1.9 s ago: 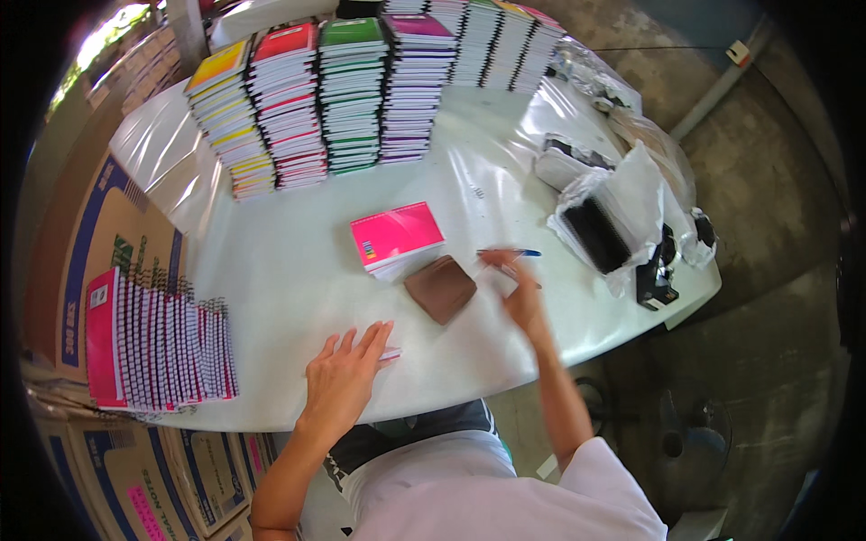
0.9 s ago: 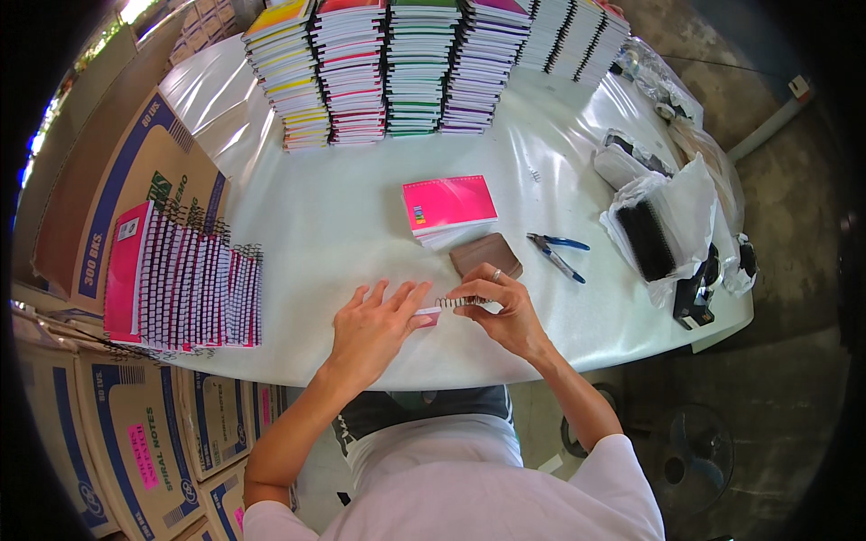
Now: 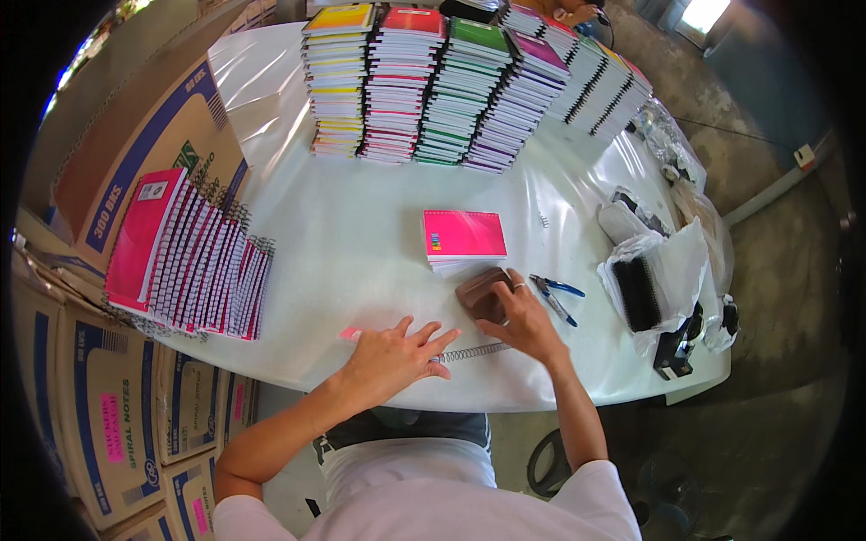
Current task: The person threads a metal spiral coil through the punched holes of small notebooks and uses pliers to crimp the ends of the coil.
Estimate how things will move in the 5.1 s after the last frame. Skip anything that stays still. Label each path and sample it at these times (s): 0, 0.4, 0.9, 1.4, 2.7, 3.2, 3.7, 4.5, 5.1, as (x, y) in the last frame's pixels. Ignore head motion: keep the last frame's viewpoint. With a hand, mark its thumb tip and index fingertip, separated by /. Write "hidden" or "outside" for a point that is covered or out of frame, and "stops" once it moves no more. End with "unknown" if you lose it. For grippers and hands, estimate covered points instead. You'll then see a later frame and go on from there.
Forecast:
brown rubber pad: (483, 295) (455, 329) (441, 317) (426, 314) (483, 310) (498, 305) stops
blue-handled pliers: (555, 293) (555, 293) (555, 293) (555, 293) (555, 293) (456, 329) (408, 328) (552, 283) (560, 294)
small pink notebook: (395, 349) (391, 336) (387, 331) (385, 330) (340, 273) (389, 283) (390, 280) (141, 224) (141, 232)
black metal spiral coil: (474, 352) (465, 346) (453, 342) (446, 341) (350, 271) (400, 282) (399, 277) (159, 226) (163, 233)
left hand: (443, 375)/(455, 321) (429, 353)/(422, 276) (427, 346)/(418, 270) (392, 340)/(389, 262) (355, 305)/(343, 257) (397, 309)/(387, 267) (394, 307)/(385, 263) (176, 305)/(145, 215) (284, 348)/(303, 313)
right hand: (480, 326)/(495, 292) (482, 335)/(453, 325) (471, 327)/(447, 319) (466, 326)/(437, 319) (504, 321)/(505, 282) (459, 333)/(455, 301) (401, 344)/(402, 319) (514, 266)/(506, 247) (449, 262)/(433, 248)

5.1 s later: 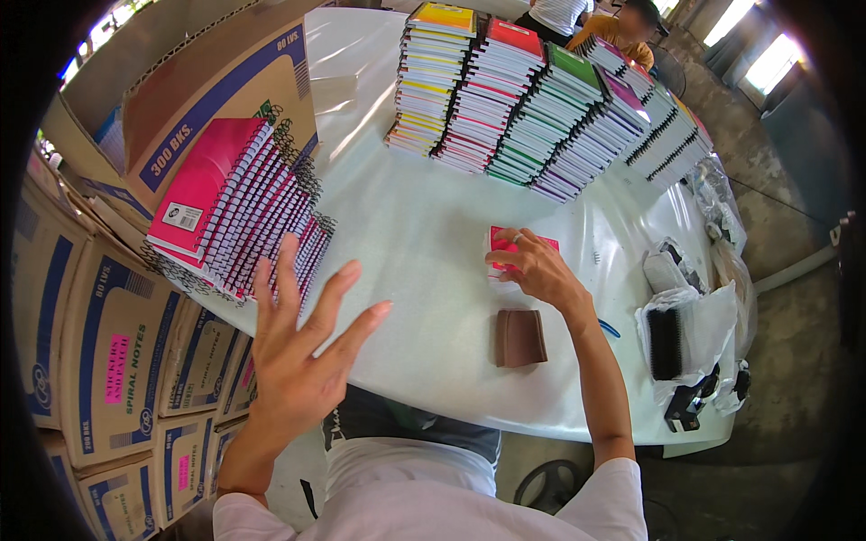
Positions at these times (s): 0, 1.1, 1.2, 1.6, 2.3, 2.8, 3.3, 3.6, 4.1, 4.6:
brown rubber pad: (520, 338) (520, 338) (520, 338) (520, 338) (520, 338) (520, 338) (520, 338) (520, 338) (533, 326) (529, 325)
small pink notebook: (522, 252) (461, 343) (460, 350) (455, 352) (458, 353) (456, 351) (453, 351) (450, 355) (444, 362) (450, 357)
black metal spiral coil: hidden hidden hidden hidden hidden (523, 363) (518, 366) (506, 373) (517, 393) (519, 384)
left hand: (342, 334)/(376, 304) (430, 345)/(449, 313) (433, 359)/(446, 316) (468, 369)/(487, 321) (474, 369)/(487, 329) (474, 364)/(491, 326) (477, 366)/(492, 327) (487, 379)/(504, 343) (478, 400)/(503, 358) (465, 381)/(490, 319)
right hand: (503, 279)/(490, 262) (495, 366)/(527, 318) (472, 363)/(494, 327) (515, 354)/(519, 339) (663, 325)/(664, 318) (515, 368)/(511, 356) (513, 370)/(506, 357) (511, 380)/(503, 365) (542, 349)/(541, 327) (510, 353)/(530, 323)

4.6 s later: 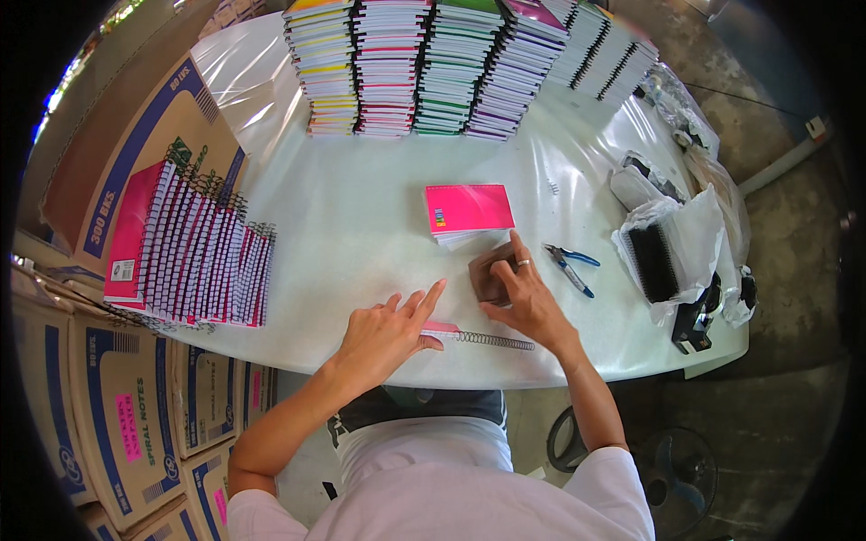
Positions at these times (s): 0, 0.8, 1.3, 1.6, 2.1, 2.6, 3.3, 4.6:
brown rubber pad: (492, 275) (484, 286) (459, 315) (460, 297) (467, 310) (468, 306) (468, 302) (467, 279)
small pink notebook: (410, 329) (401, 323) (395, 323) (401, 314) (398, 320) (398, 319) (401, 319) (400, 333)
black metal spiral coil: (492, 339) (495, 326) (481, 336) (472, 309) (487, 322) (481, 318) (493, 327) (485, 339)
left hand: (438, 348)/(444, 279) (426, 336)/(430, 284) (430, 339)/(432, 265) (430, 326)/(426, 249) (426, 333)/(430, 258) (428, 328)/(430, 249) (433, 331)/(428, 261) (443, 348)/(457, 304)
right hand: (482, 308)/(495, 272) (508, 311)/(477, 287) (486, 321)/(460, 306) (502, 307)/(462, 295) (497, 326)/(461, 302) (495, 325)/(458, 303) (497, 320)/(463, 290) (481, 311)/(486, 279)

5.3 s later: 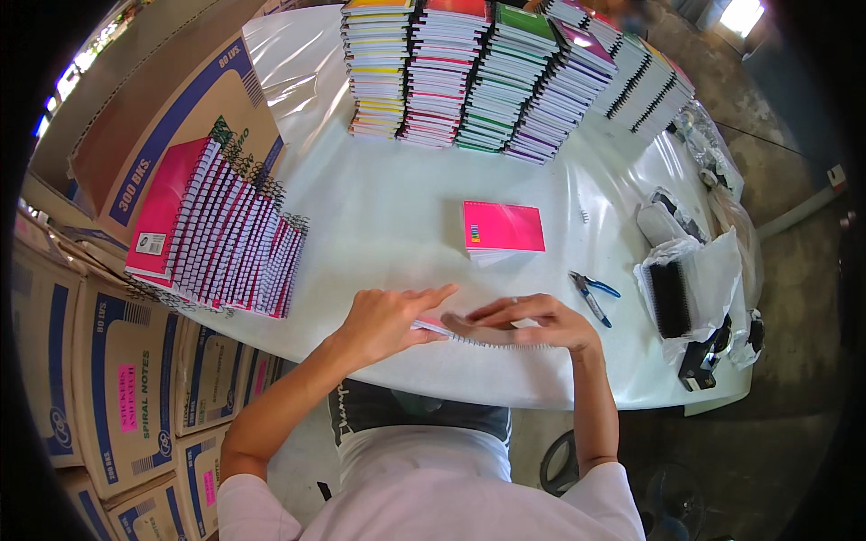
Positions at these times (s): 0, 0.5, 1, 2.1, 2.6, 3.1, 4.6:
brown rubber pad: (480, 329) (468, 301) (467, 305) (507, 303) stops
blue-handled pliers: (590, 291) (590, 291) (590, 291) (552, 312) (446, 341) (587, 278) (591, 293)
small pink notebook: (411, 323) (431, 316) (439, 323) (407, 277) (410, 283) (145, 186) (166, 199)
black metal spiral coil: (499, 344) (486, 337) (475, 327) (429, 279) (430, 282) (179, 183) (192, 204)
left hand: (430, 340)/(452, 283) (436, 326)/(415, 236) (429, 324)/(401, 241) (426, 316)/(417, 272) (423, 313)/(421, 268) (176, 245)/(141, 172) (272, 358)/(245, 317)
right hand: (510, 337)/(484, 324) (500, 317)/(475, 307) (484, 316)/(462, 305) (541, 320)/(548, 290) (450, 343)/(439, 326) (589, 283)/(591, 265) (499, 256)/(492, 233)

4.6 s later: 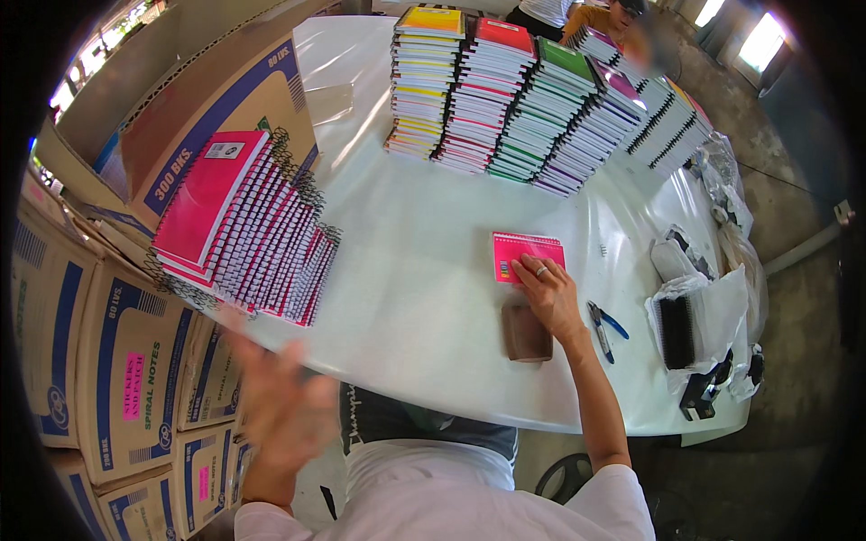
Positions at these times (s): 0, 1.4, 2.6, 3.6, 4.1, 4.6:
brown rubber pad: (526, 331) (526, 331) (526, 331) (493, 345) (490, 327) (483, 328)
small pink notebook: (528, 260) (453, 338) (458, 335) (439, 342) (436, 332) (442, 335)
black metal spiral coil: hidden hidden (521, 343) (513, 365) (509, 359) (494, 348)
left hand: (313, 368)/(296, 327) (465, 352)/(486, 315) (481, 354)/(489, 317) (462, 366)/(476, 295) (455, 353)/(465, 283) (438, 344)/(431, 260)
right hand: (521, 283)/(516, 261) (486, 357)/(488, 334) (508, 351)/(504, 335) (520, 357)/(501, 340) (507, 341)/(489, 324) (506, 334)/(480, 323)

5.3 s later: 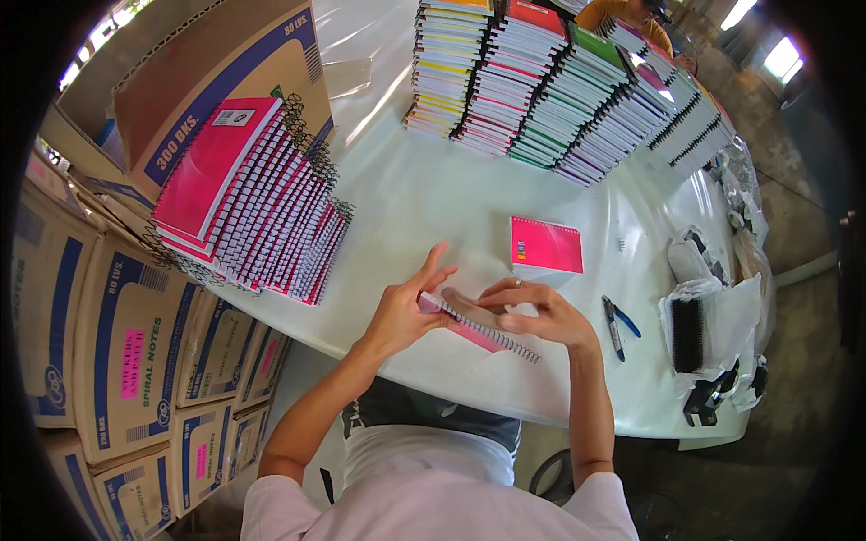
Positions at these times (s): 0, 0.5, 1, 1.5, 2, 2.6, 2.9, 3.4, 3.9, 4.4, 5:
brown rubber pad: (476, 310) (472, 301) (553, 322) stops
blue-handled pliers: (617, 321) (617, 321) (613, 318) (489, 347) (555, 324) (619, 320) stops
small pink notebook: (463, 323) (466, 327) (451, 287) (463, 287) (438, 263) (208, 174) stops
small pink notebook: (545, 246) (545, 246) (545, 246) (545, 246) (545, 246) (545, 246) (544, 243) (543, 244) (495, 297) (474, 339) (469, 340)
black metal spiral coil: (490, 333) (477, 325) (466, 302) (477, 293) (460, 275) (239, 173) stops
left hand: (459, 328)/(440, 241) (453, 332)/(449, 263) (449, 328)/(455, 279) (453, 321)/(470, 275) (403, 306)/(433, 249) (233, 268)/(204, 161) (313, 360)/(311, 319) (405, 345)/(438, 321) (472, 284)/(485, 267) (478, 347)/(472, 269) (489, 354)/(499, 316)
right hand: (509, 320)/(488, 306) (492, 318)/(487, 294) (607, 328)/(622, 304) (475, 362)/(482, 326) (553, 325)/(545, 308) (539, 271)/(528, 244) (529, 269)/(511, 250) (541, 261)/(515, 245) (499, 332)/(512, 285) (478, 348)/(491, 330) (667, 313)/(676, 313)

